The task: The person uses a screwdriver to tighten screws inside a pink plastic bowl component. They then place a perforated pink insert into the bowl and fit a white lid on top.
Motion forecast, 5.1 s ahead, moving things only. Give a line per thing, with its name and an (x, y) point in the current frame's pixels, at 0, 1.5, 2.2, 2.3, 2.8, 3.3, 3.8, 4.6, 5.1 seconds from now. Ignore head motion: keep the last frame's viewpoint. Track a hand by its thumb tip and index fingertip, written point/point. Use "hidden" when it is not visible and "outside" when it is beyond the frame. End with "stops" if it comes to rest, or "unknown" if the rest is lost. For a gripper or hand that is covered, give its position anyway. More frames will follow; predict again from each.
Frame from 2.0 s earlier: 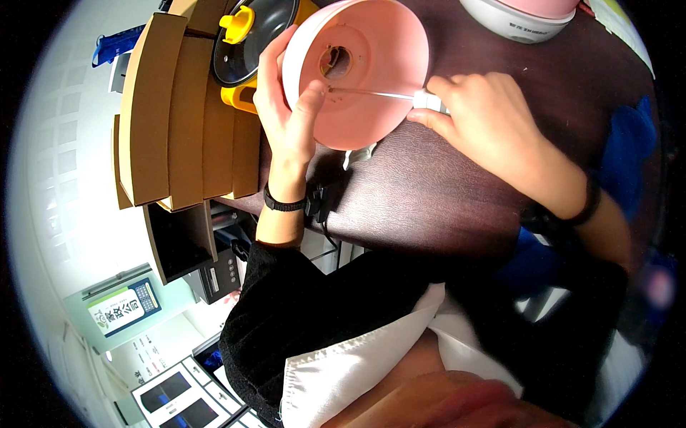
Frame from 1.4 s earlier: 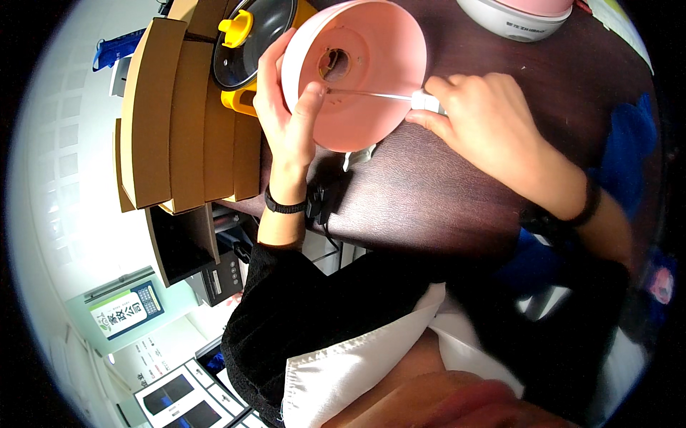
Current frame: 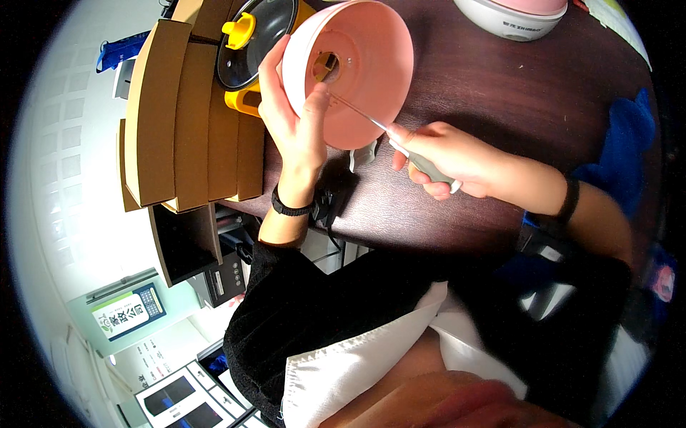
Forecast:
pink plastic bowl housing: (347, 74) (350, 70) (349, 73) (348, 74) (347, 71) (369, 70) (365, 65) (387, 69) (406, 73)
grey and white screwdriver: (403, 144) (405, 129) (411, 107) (410, 108) (399, 112) (504, 115) (514, 102) (472, 149) (472, 149)
left hand: (321, 87)/(294, 39) (318, 84)/(291, 37) (320, 88)/(285, 38) (320, 88)/(285, 39) (317, 87)/(282, 39) (326, 78)/(308, 34) (320, 74)/(304, 34) (324, 56)/(334, 36) (341, 56)/(354, 38)
right hand: (391, 125)/(402, 168) (392, 124)/(414, 148) (405, 125)/(428, 117) (402, 126)/(428, 122) (392, 116)/(420, 136) (496, 128)/(521, 120) (512, 108)/(537, 116) (549, 59)/(549, 37) (529, 70)/(529, 61)

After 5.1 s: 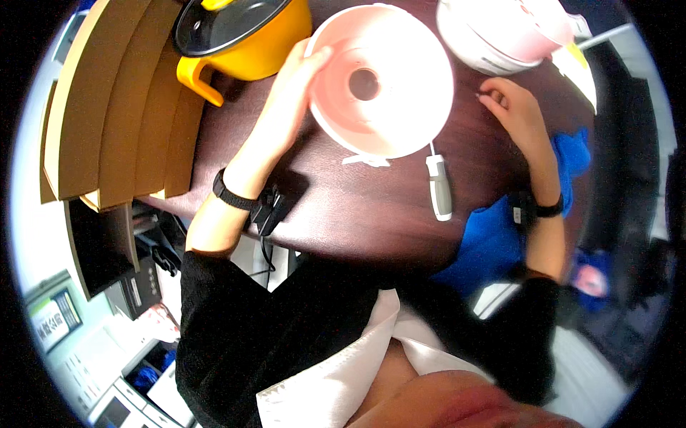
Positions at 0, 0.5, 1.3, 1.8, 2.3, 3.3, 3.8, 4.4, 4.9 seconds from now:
pink plastic bowl housing: (379, 81) (383, 83) (386, 86) (386, 86) (378, 85) (366, 120) (366, 120) (392, 84) (395, 95)
small metal screw: (477, 94) (474, 94) (393, 103) (397, 96) (401, 90) hidden hidden (401, 91) (396, 92)
left hand: (323, 49)/(333, 33) (332, 48)/(342, 38) (335, 54)/(347, 46) (336, 56)/(343, 48) (334, 63)/(322, 53) outside/(532, 268) (293, 41)/(296, 9) (361, 88)/(346, 46) (375, 132)/(342, 45)
right hand: (485, 99)/(486, 90) (481, 97)/(482, 90) (402, 106)/(411, 99) (394, 115)/(404, 105) (407, 90)/(416, 85) (400, 98)/(411, 94) (406, 91)/(414, 86) (412, 92)/(416, 89) (412, 97)/(410, 88)

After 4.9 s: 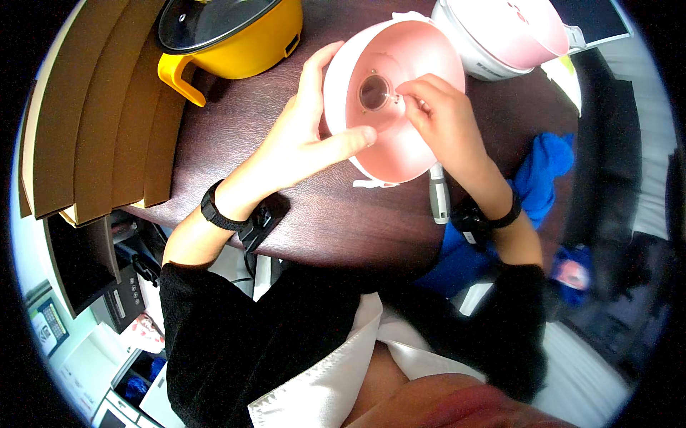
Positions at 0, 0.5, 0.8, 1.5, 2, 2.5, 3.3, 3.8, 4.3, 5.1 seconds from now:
right hand: (406, 101)/(405, 92) (400, 101)/(401, 92) (401, 102)/(400, 95) (400, 101)/(398, 94) (400, 96)/(399, 88) (401, 100)/(403, 95) (397, 99)/(409, 100) (397, 97)/(408, 99) (397, 102)/(410, 105) (399, 104)/(407, 98)

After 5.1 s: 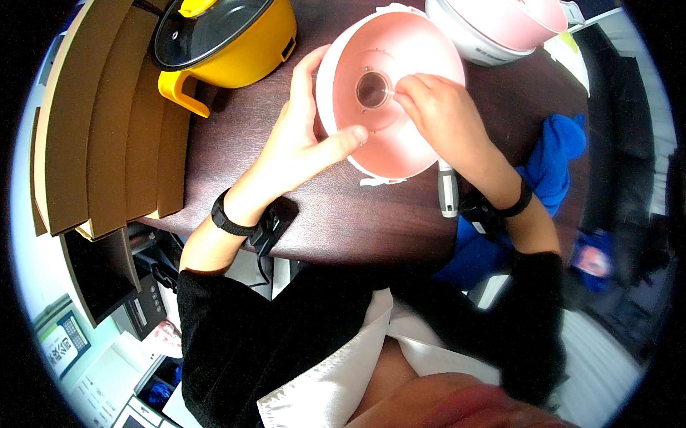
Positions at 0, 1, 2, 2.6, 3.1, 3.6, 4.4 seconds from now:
left hand: (367, 133)/(328, 47) (367, 134)/(328, 47) (373, 143)/(334, 47) (375, 144)/(334, 48) (379, 146)/(336, 48) (376, 145)/(335, 50) (375, 142)/(340, 54)
right hand: (399, 98)/(406, 92) (398, 97)/(407, 94) (399, 102)/(412, 96) (396, 99)/(412, 100) (398, 95)/(413, 100) (402, 98)/(416, 104) (400, 98)/(419, 108)

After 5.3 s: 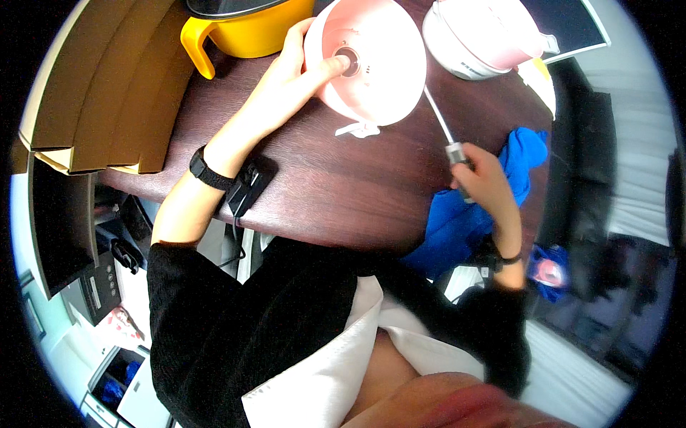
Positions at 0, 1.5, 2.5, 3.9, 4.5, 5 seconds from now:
grey and white screwdriver: (453, 148) (431, 121) (434, 121) (429, 122) (429, 120) (438, 116)
right hand: (454, 166)/(456, 162) (441, 135)/(452, 137) (441, 135)/(456, 138) (439, 136)/(456, 141) (437, 135)/(455, 140) (442, 130)/(460, 134)

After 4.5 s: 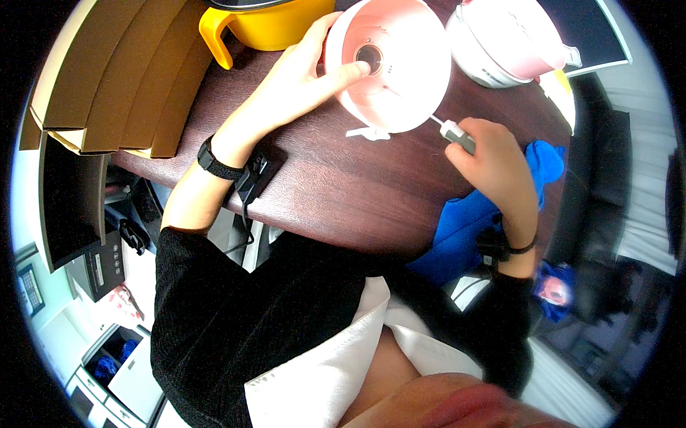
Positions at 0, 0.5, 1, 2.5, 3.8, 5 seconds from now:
pink plastic bowl housing: (388, 64) (390, 64) (391, 63) (389, 71) (408, 31) (374, 41)
grey and white screwdriver: (447, 127) (456, 124) (445, 129) (442, 127) (457, 111) (474, 111)
right hand: (453, 142)/(471, 149) (459, 138)/(477, 143) (453, 144)/(469, 149) (450, 134)/(452, 149) (453, 118)/(450, 129) (473, 110)/(466, 128)

